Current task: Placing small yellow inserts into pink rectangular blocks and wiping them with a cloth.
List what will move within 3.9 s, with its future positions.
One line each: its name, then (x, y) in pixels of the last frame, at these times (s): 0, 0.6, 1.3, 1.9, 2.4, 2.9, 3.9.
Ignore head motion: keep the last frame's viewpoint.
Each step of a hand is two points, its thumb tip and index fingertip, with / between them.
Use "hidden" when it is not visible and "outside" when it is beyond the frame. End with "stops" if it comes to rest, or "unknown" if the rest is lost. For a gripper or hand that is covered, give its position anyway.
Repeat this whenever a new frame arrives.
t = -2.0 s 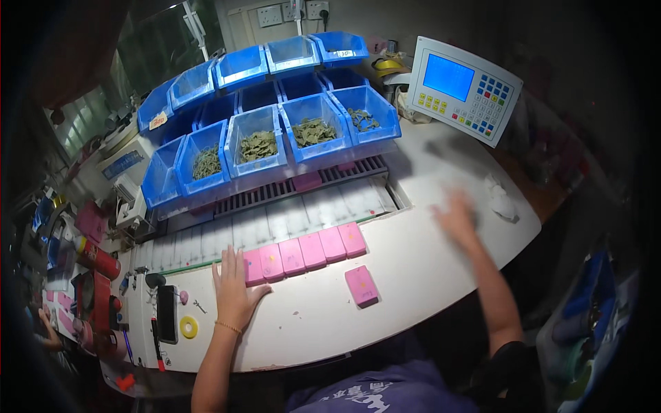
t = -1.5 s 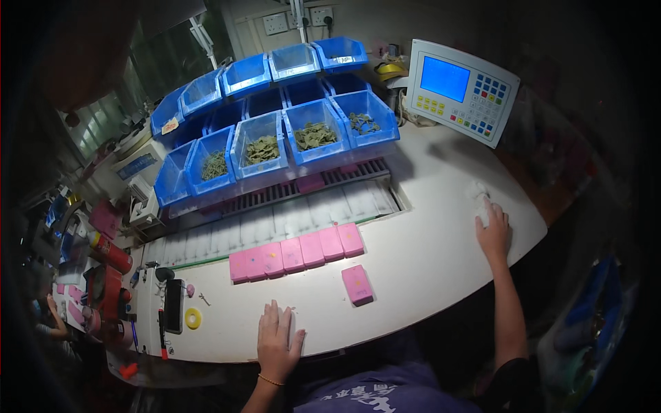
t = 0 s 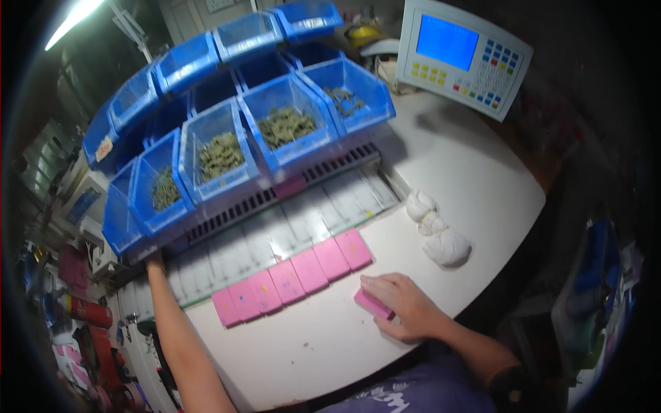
pink rubber mold block: (374, 303) (365, 293) (343, 346) (356, 341) (351, 349) (353, 348) (351, 341)
left hand: (160, 231)/(154, 227) (246, 277)/(240, 261) (368, 363)/(346, 338) (370, 356)/(350, 333) (364, 365)/(345, 334) (371, 361)/(354, 334) (365, 349)/(342, 334)
right hand: (382, 319)/(366, 282) (374, 317)/(376, 284) (381, 348)/(370, 331) (366, 365)/(351, 331) (359, 372)/(352, 342) (357, 370)/(357, 345) (368, 356)/(353, 333)

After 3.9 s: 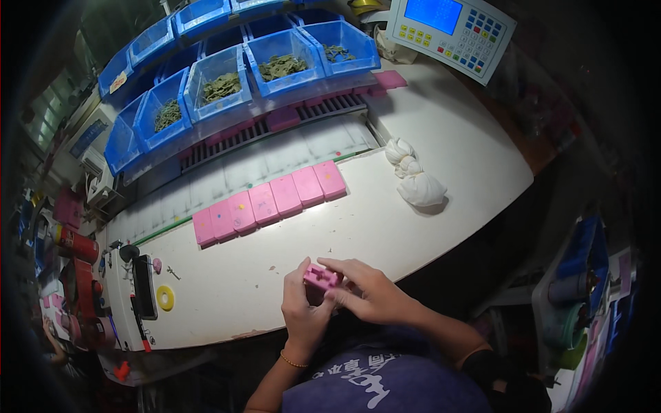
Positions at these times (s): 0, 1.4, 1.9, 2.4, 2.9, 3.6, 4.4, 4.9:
left hand: (333, 287)/(310, 263) (332, 299)/(326, 287) (331, 288)/(328, 286) (325, 285)/(326, 286) (323, 283)/(322, 285) (319, 275)/(324, 278) stops
right hand: (333, 288)/(321, 261) (344, 289)/(345, 262) (341, 290)/(346, 268) (341, 294)/(340, 276) (337, 293)/(339, 268) (338, 283)/(340, 243) (346, 277)/(347, 240) (347, 273)/(350, 242)

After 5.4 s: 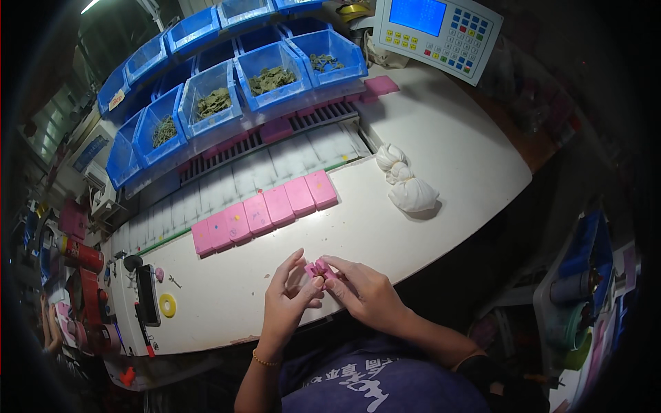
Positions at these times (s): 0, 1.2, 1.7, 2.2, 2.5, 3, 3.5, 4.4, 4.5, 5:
pink rubber mold block: (319, 273) (329, 312) (317, 317) (314, 315) (314, 316) (315, 315) (317, 315) (270, 308) (272, 310) (301, 320)
knotted white cloth pouch: (407, 183) (407, 183) (407, 183) (407, 183) (407, 183) (407, 183) (407, 183) (407, 183) (398, 176) (312, 285)
olive wax ring with stem: (320, 272) (323, 295) (305, 300) (302, 300) (304, 302) (315, 307) (320, 311) (332, 260) stops
left hand: (314, 277)/(307, 262) (346, 322)/(346, 286) (270, 285)/(331, 281) (269, 280)/(322, 274) (273, 282)/(319, 279) (281, 279)/(323, 277) (289, 277)/(332, 279) (230, 276)/(273, 276) (232, 277)/(275, 279) (264, 265)/(307, 266)
right hand: (334, 284)/(328, 258) (332, 275)/(337, 258) (331, 332)/(342, 239) (329, 317)/(316, 284) (326, 315)/(316, 299) (326, 311)/(324, 302) (329, 309)/(328, 301) (362, 242)/(370, 214) (389, 200)/(395, 175) (348, 304)/(309, 305)

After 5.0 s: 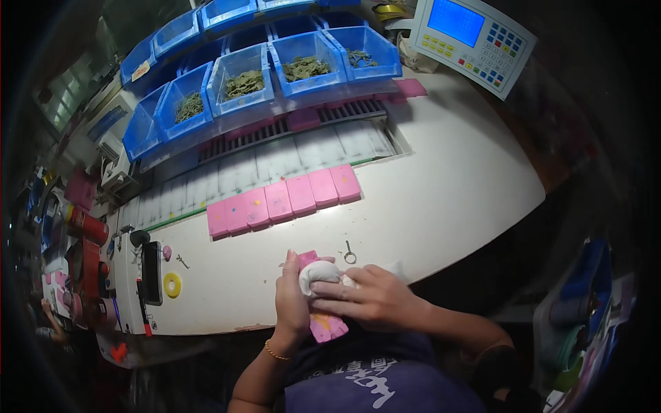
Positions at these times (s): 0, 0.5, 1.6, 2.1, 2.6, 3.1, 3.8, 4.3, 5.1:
pink rubber mold block: (322, 310) (315, 290) (340, 285) (248, 283) (199, 180) (131, 205) stops
knotted white cloth pouch: (330, 277) (340, 307) (428, 211) stops
olive wax ring with stem: (350, 255) (350, 255) (350, 255) (346, 248) (368, 212) (348, 244) (340, 263) (340, 254) hidden
left hand: (281, 252)/(323, 257) (285, 254)/(321, 255) (323, 287)/(317, 282) (254, 285)/(236, 265) (205, 175)/(195, 172) (345, 258)/(352, 255) (344, 267)/(341, 265) (310, 327)/(308, 325) (289, 336)/(285, 338)
right hand: (362, 299)/(325, 296) (381, 331)/(340, 319) (358, 281)/(354, 260) (359, 246)/(353, 243) (369, 223)/(358, 223) (355, 246)/(341, 240) (347, 265)/(347, 260) (348, 257)/(350, 254) (204, 86)/(207, 83)

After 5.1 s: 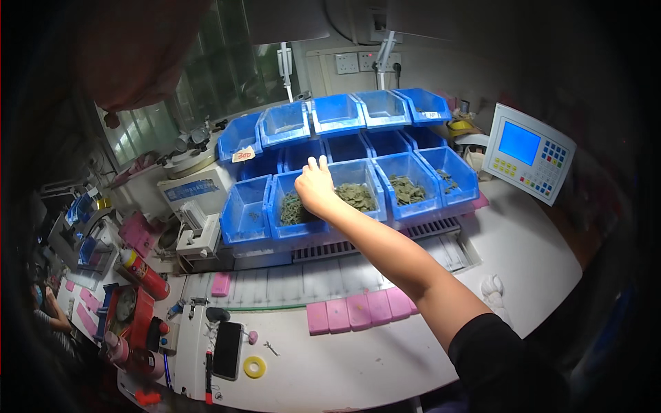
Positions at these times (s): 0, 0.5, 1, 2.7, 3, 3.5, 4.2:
pink rubber mold block: (403, 301) (403, 301) (403, 301) (411, 366) (409, 371) (411, 376) (408, 377)
white desk drawer: (398, 405) outside stops
left hand: outside outside (371, 412)/(369, 411) (422, 369)/(409, 349) (418, 377)/(409, 357) (414, 384)/(410, 363) (412, 385)/(410, 363)
right hand: (305, 188)/(306, 184) (425, 265)/(426, 257) (463, 298)/(461, 274) (429, 368)/(416, 346) (429, 373)/(414, 355) (426, 380)/(411, 358) (425, 377)/(410, 358)

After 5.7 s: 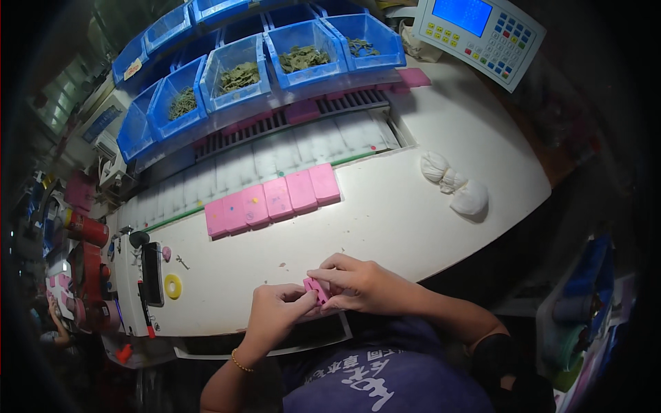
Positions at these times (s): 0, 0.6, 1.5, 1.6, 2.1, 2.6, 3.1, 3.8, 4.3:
pink rubber mold block: (315, 291) (319, 289) (328, 281) (329, 281) (332, 282) (325, 283) (321, 285) (311, 294) (324, 304)
olive wax ring with stem: hidden hidden (327, 282) (328, 282) (329, 280) (325, 282) (319, 284) (300, 276) (312, 286)
left hand: (311, 290)/(312, 292) (313, 290)/(316, 297) (320, 285)/(323, 292) (321, 285)/(323, 292) (323, 283)/(326, 289) (316, 283)/(317, 289) (324, 302)/(318, 271) (267, 273)/(314, 258) (285, 270)/(322, 271)
right hand: (327, 306)/(312, 278) (332, 301)/(317, 276) (336, 281)/(327, 264) (338, 281)/(327, 265) (346, 279)/(335, 264) (342, 285)/(330, 268) (337, 287)/(325, 266) (337, 337)/(339, 303) (325, 274)/(314, 261)

